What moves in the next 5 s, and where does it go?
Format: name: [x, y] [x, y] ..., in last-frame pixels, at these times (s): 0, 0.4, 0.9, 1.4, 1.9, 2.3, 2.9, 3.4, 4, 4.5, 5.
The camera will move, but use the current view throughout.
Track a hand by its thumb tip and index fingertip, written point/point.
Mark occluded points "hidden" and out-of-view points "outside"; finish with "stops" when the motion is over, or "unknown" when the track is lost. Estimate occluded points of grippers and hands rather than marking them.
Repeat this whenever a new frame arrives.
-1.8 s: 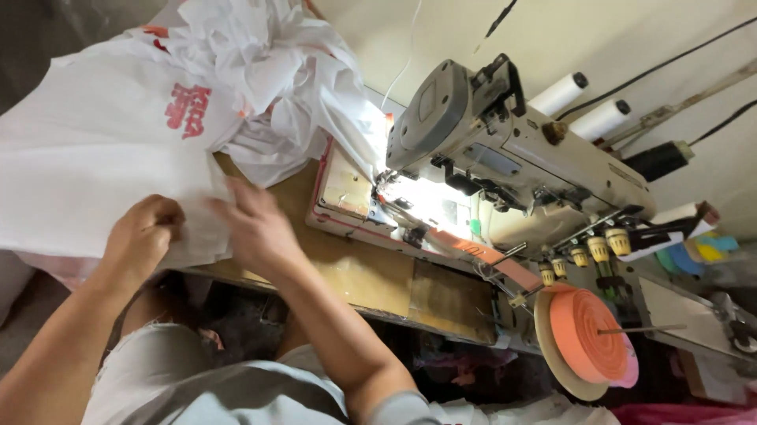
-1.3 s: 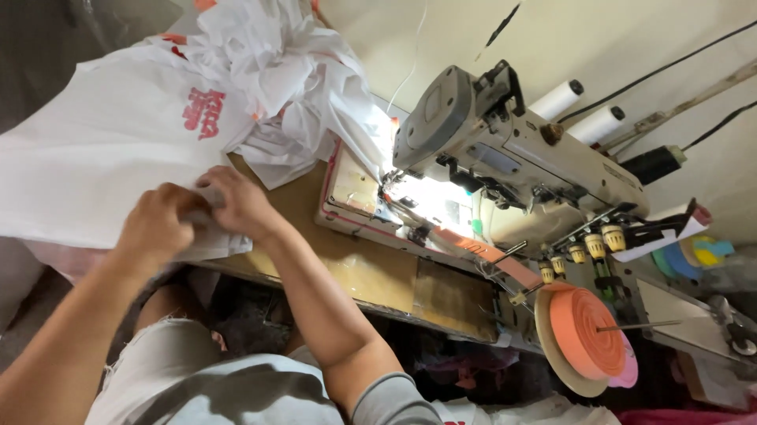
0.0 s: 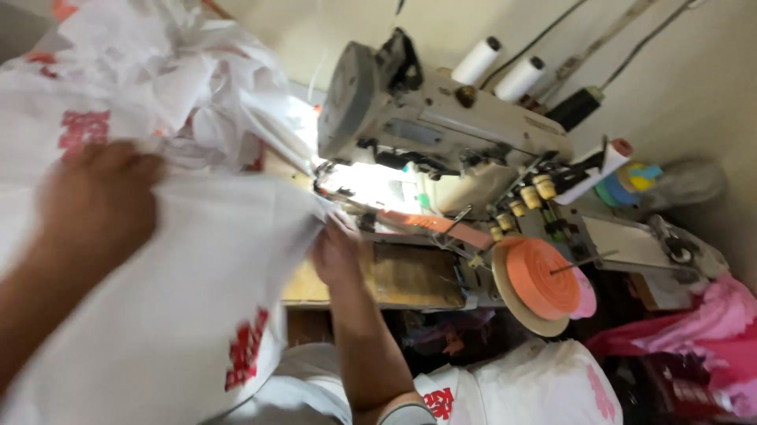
white Hello Kitty shirt panel: [166, 307] [191, 264] [210, 287] [227, 291] [265, 258] [233, 229] [239, 243] [238, 233] [229, 204] [256, 193] [260, 201]
left hand: [163, 207]/[179, 183] [307, 223]/[315, 196] [323, 223]/[329, 215] [310, 220]/[325, 204] [235, 249]/[250, 248] [317, 225]/[322, 208] [299, 201]/[308, 174] [288, 168]/[299, 147] [311, 216]/[319, 197] [286, 253]/[299, 229] [247, 300]/[265, 287]
right hand: [320, 214]/[317, 215] [304, 238]/[302, 245] [304, 221]/[308, 217] [304, 260]/[301, 268] [336, 235]/[330, 242] [301, 235]/[308, 232] [297, 243]/[309, 222] [293, 244]/[287, 252] [290, 245]/[286, 242] [302, 232]/[297, 231] [307, 234]/[303, 240]

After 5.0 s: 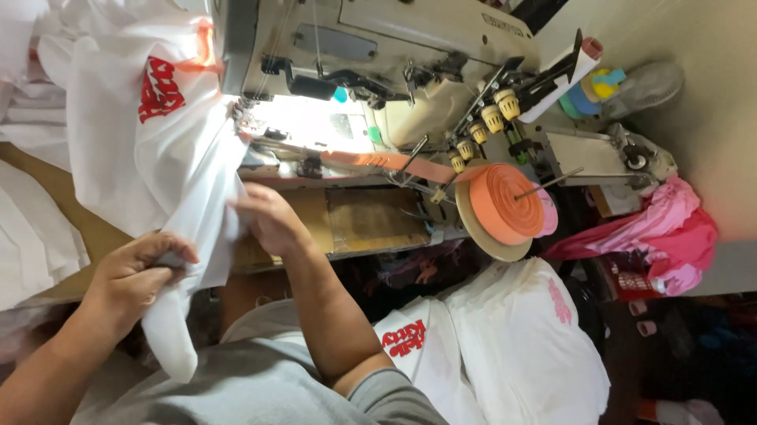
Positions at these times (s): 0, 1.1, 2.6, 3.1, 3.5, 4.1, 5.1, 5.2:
white Hello Kitty shirt panel: [172, 159] [150, 110] [143, 67] [143, 67] [143, 67] [143, 67] hidden hidden
white Hello Kitty shirt panel: [33, 236] [33, 236] outside [73, 270] [140, 287] [161, 283] [174, 218] [174, 213]
left hand: [174, 280]/[193, 262] [227, 136]/[221, 116] outside/[21, 147] [238, 186]/[244, 155] [244, 187]/[256, 170] [233, 185]/[252, 164] [139, 170]/[148, 158] [173, 149]/[166, 121]
right hand: [234, 195]/[233, 201] [247, 189]/[247, 196] [259, 188]/[251, 190] [232, 204]/[236, 213] [216, 195]/[232, 190] [239, 219]/[241, 230] [255, 183]/[256, 193] [239, 185]/[242, 185]

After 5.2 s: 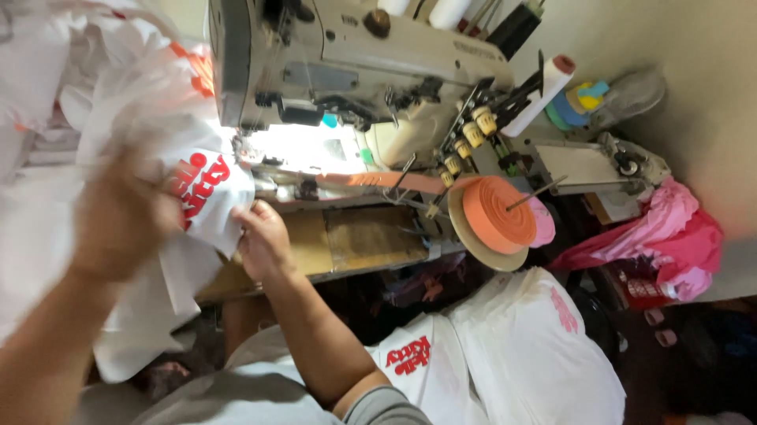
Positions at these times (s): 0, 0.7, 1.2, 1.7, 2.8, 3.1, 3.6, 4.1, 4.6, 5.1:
white Hello Kitty shirt panel: [166, 224] [162, 227] [138, 202] [159, 209] [141, 165] [121, 140] [124, 130] [67, 37] [96, 65] [96, 65]
white Hello Kitty shirt panel: [11, 251] [11, 251] [11, 251] [11, 251] [11, 251] [11, 251] [11, 251] [11, 251] outside outside
left hand: [172, 174]/[165, 148] [216, 158]/[191, 123] [231, 200]/[240, 177] [211, 144]/[198, 124] [207, 196]/[213, 168] [208, 170]/[194, 134] [20, 87]/[61, 87] outside [32, 283]/[35, 273] outside
right hand: [235, 205]/[239, 206] [235, 201]/[225, 205] [222, 216]/[219, 218] [242, 210]/[240, 217] [229, 217]/[229, 213] [247, 197]/[242, 215] [239, 239]/[240, 251] [226, 242]/[227, 250] [190, 240]/[196, 246] outside

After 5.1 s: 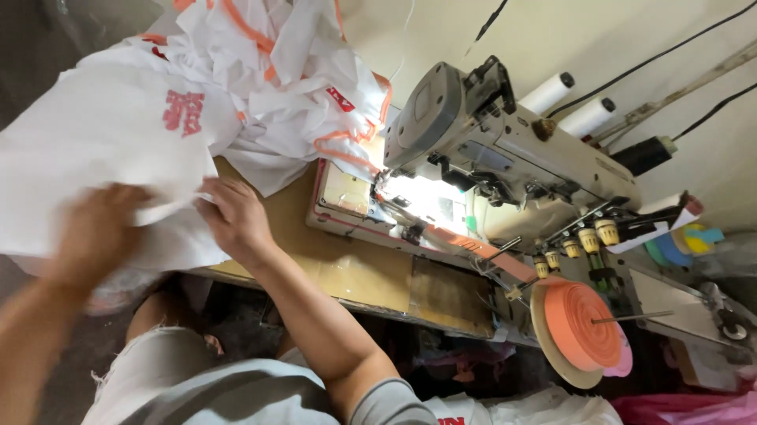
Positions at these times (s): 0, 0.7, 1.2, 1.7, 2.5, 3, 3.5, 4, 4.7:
white Hello Kitty shirt panel: [112, 159] [234, 238] [264, 253] [310, 231] [297, 219] [292, 223] [299, 209] [335, 205] [329, 216]
left hand: [137, 231]/[139, 202] [342, 229]/[362, 206] [364, 217]/[372, 191] [319, 254]/[325, 239] [360, 215]/[370, 190] [355, 179]/[359, 156] [366, 207]/[367, 184] [312, 268]/[323, 266] [293, 282]/[311, 284]
right hand: [199, 204]/[202, 200] [370, 214]/[362, 219] [355, 228]/[353, 228] [364, 242]/[362, 253] [355, 228]/[352, 222] [343, 239]/[339, 236] [344, 241]/[342, 245] [372, 232]/[368, 235] [365, 238]/[363, 236]

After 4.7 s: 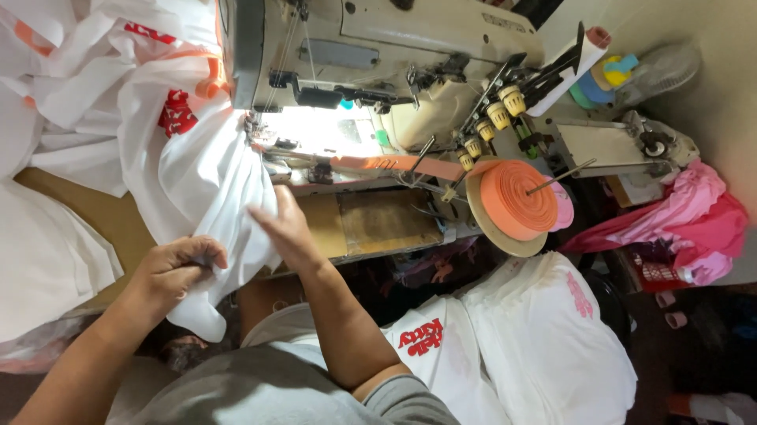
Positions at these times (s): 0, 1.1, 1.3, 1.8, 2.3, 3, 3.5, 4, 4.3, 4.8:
white Hello Kitty shirt panel: [207, 189] [165, 152] [176, 142] [149, 118] [138, 86] stops
white Hello Kitty shirt panel: [47, 254] [47, 254] [47, 254] [47, 254] outside outside [107, 255] [158, 256] [183, 258] [214, 234]
left hand: [200, 275]/[221, 270] [254, 191]/[269, 168] [244, 201]/[262, 173] [204, 143]/[210, 110] [40, 289]/[39, 271] [9, 350]/[18, 344] [243, 199]/[252, 162] [250, 191]/[255, 170] [251, 201]/[252, 175] [186, 288]/[204, 272]
right hand: [259, 199]/[264, 195] [248, 201]/[243, 199] [257, 183]/[252, 192] [260, 208]/[259, 211] [181, 218]/[183, 223] [178, 368]/[148, 351] [250, 211]/[249, 216] [242, 199]/[241, 198] [259, 204]/[254, 212] [274, 186]/[249, 200]

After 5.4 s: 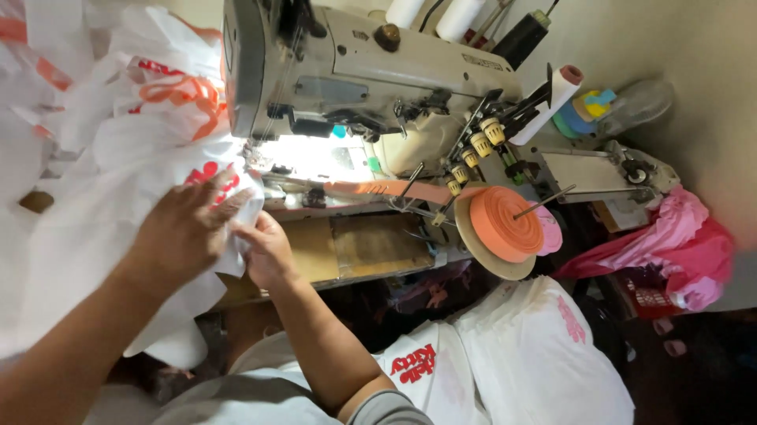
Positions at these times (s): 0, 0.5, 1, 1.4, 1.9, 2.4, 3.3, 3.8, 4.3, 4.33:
white Hello Kitty shirt panel: [148, 224] [152, 234] [136, 220] [159, 218] [204, 231] [195, 244] [177, 164] [143, 148] [120, 139] [120, 139]
left hand: [228, 208]/[246, 185] [232, 180]/[224, 150] [233, 214]/[247, 193] [210, 165]/[199, 155] [182, 311]/[183, 308] [143, 317]/[156, 296] [218, 192]/[221, 179] [232, 180]/[219, 152] [74, 188]/[75, 196] [40, 212]/[40, 227]
right hand: [236, 223]/[234, 215] [249, 213]/[239, 220] [233, 225]/[230, 226] [232, 230]/[227, 230] [249, 248]/[246, 221] [264, 214]/[242, 214] [236, 222]/[235, 215] [252, 207]/[247, 221] [259, 243]/[258, 258] [259, 244]/[257, 257]

